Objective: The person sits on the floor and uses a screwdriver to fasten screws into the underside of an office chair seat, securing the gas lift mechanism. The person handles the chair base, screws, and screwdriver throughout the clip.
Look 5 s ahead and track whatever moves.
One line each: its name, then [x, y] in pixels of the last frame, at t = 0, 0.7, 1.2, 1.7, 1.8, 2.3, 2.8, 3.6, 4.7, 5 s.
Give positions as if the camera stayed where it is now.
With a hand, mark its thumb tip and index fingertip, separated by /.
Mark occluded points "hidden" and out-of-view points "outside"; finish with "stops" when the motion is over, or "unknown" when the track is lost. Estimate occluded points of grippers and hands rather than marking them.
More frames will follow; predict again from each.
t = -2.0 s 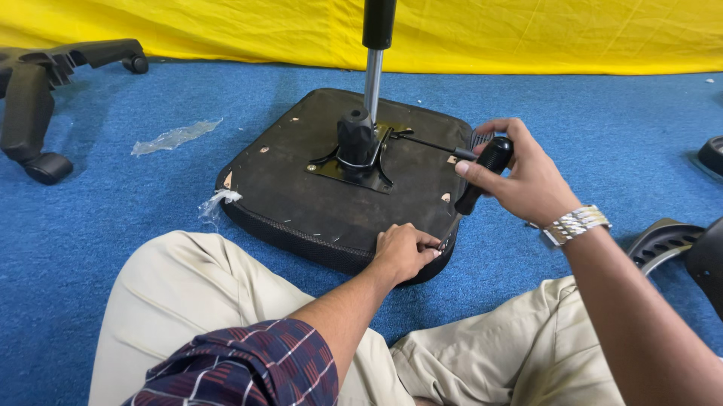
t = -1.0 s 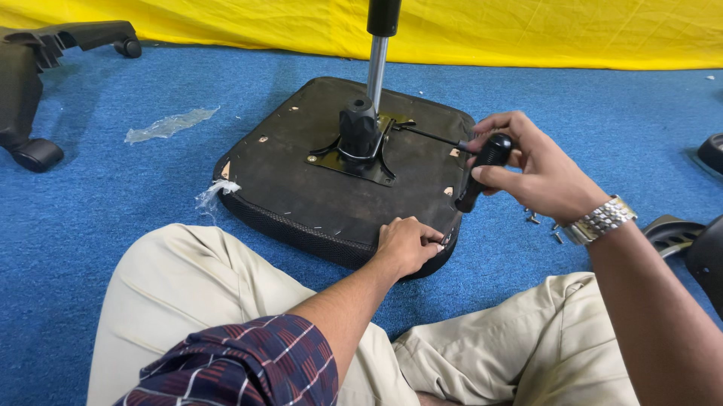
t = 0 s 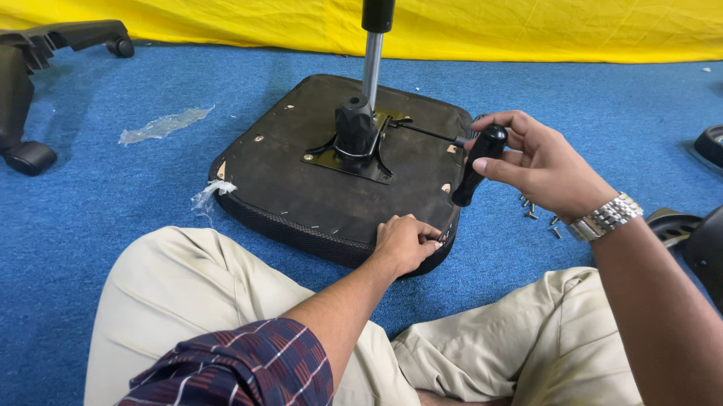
right hand: [478, 164]/[474, 126] [471, 162]/[481, 133] [472, 164]/[484, 139] [480, 165]/[475, 133] [476, 161]/[488, 136] [472, 166]/[479, 144] [463, 166]/[479, 129] [468, 161]/[463, 125] [471, 157]/[497, 128] [463, 175]/[465, 136]

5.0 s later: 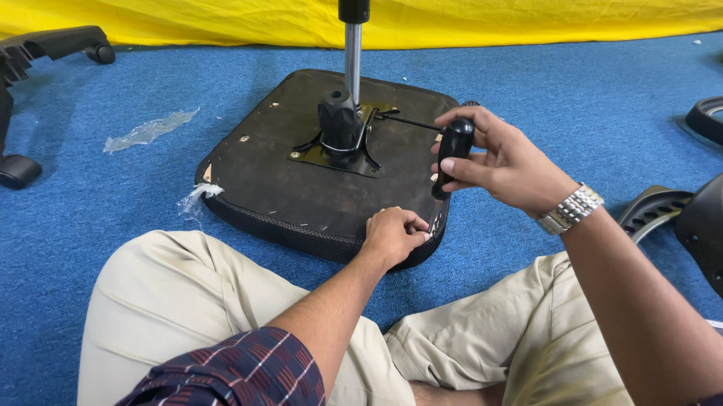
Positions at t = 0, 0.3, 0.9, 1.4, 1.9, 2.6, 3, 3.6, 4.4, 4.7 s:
black-handled screwdriver: [448, 171] [459, 166] [466, 168] [475, 233] [463, 240] [459, 240] [458, 238] [455, 237] [461, 185] [434, 168]
black office chair seat with gas lift: [330, 165] [330, 165] [330, 165] [330, 165] [326, 161] [327, 160] [345, 157] [361, 133] [357, 140] [357, 140]
left hand: [426, 238]/[425, 229] [427, 240]/[424, 229] [428, 253]/[425, 232] [293, 186]/[272, 171] [247, 166]/[213, 181] [224, 175]/[192, 184] [234, 178]/[196, 179] [304, 204]/[254, 184] [361, 183]/[346, 170] [430, 177]/[409, 168]
right hand: [444, 166]/[445, 126] [442, 155]/[478, 129] [447, 151]/[474, 139] [460, 188]/[464, 198] [437, 200]/[442, 206] [431, 209]/[434, 211] [427, 205]/[430, 210] [424, 198]/[431, 212] [465, 146]/[469, 156] [443, 145]/[447, 156]

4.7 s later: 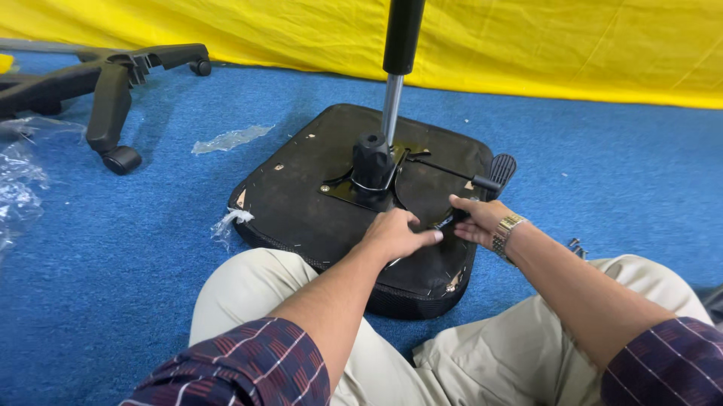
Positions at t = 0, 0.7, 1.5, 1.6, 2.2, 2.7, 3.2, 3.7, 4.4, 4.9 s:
black-handled screwdriver: [441, 224] [346, 219] [350, 221] [350, 222] [349, 237] [351, 230] [342, 244] [346, 242] [356, 229] [429, 173]
bunch of metal screws: [576, 247] [533, 239] [481, 245] [469, 244] [459, 250] hidden hidden hidden hidden [456, 258]
left hand: [431, 237]/[413, 223] [349, 237]/[342, 225] [350, 240]/[346, 230] [349, 240]/[345, 230] [346, 253]/[342, 241] [345, 249]/[333, 239] [374, 235]/[377, 217] [407, 263]/[406, 245] [350, 238]/[350, 230] [425, 201]/[412, 181]
right hand: [452, 201]/[457, 211] [547, 252]/[582, 264] [484, 246]/[481, 238] [471, 247]/[467, 239] [456, 254]/[454, 248] [426, 241]/[425, 235] [424, 236]/[426, 229] [422, 239]/[425, 234] [430, 228]/[436, 223] [436, 175]/[430, 174]

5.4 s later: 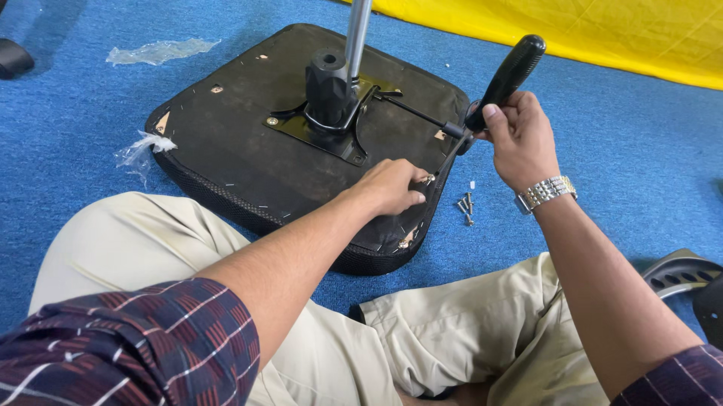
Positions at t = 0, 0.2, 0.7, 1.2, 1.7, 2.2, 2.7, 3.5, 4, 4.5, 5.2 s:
black-handled screwdriver: [482, 111] [481, 110] [483, 108] [479, 111] [480, 105] [483, 106] [481, 111] [473, 106] [467, 105] [471, 103] [474, 105]
left hand: [421, 201]/[429, 180] [422, 203]/[432, 180] [421, 208]/[432, 173] [422, 209]/[432, 179] [423, 208]/[426, 176] [423, 213]/[426, 178] [426, 217]/[428, 177] [428, 221]/[429, 180] stops
right hand: [490, 106]/[493, 102] [487, 107]/[492, 101] [490, 106]/[493, 102] [471, 114]/[486, 117] [469, 113]/[542, 28] [480, 87]/[522, 42] [488, 70]/[509, 22] [479, 64]/[494, 22] [467, 71]/[481, 45] [476, 53]/[488, 34] [469, 61]/[492, 40]

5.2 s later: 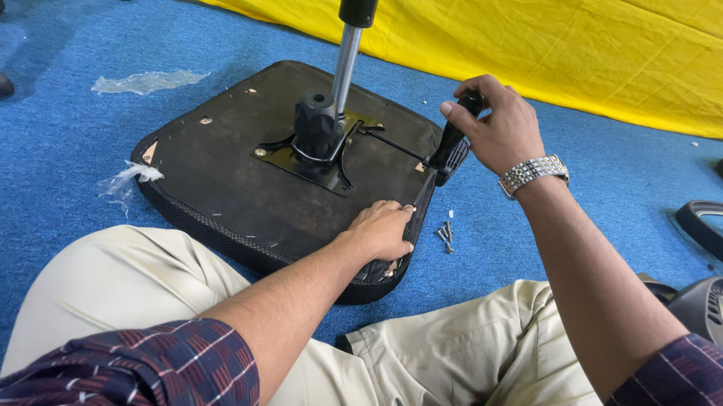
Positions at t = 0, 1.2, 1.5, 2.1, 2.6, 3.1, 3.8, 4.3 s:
black-handled screwdriver: [447, 144] [446, 150] [455, 154] [463, 152] [455, 149] stops
right hand: [442, 106]/[461, 89] [441, 104]/[456, 108] [447, 122]/[460, 92] [459, 127]/[489, 127] [454, 124]/[455, 101] [453, 127]/[471, 118] [450, 128]/[465, 111] [449, 125]/[467, 108]

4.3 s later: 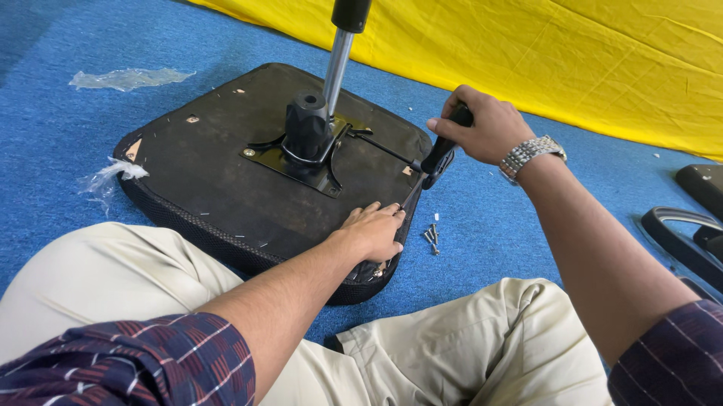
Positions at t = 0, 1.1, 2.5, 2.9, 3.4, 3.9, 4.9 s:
right hand: [435, 128]/[451, 112] [448, 133]/[477, 128] [443, 129]/[467, 127] [444, 126]/[462, 119] [444, 134]/[461, 116] [440, 128]/[458, 120] [442, 119]/[451, 95]

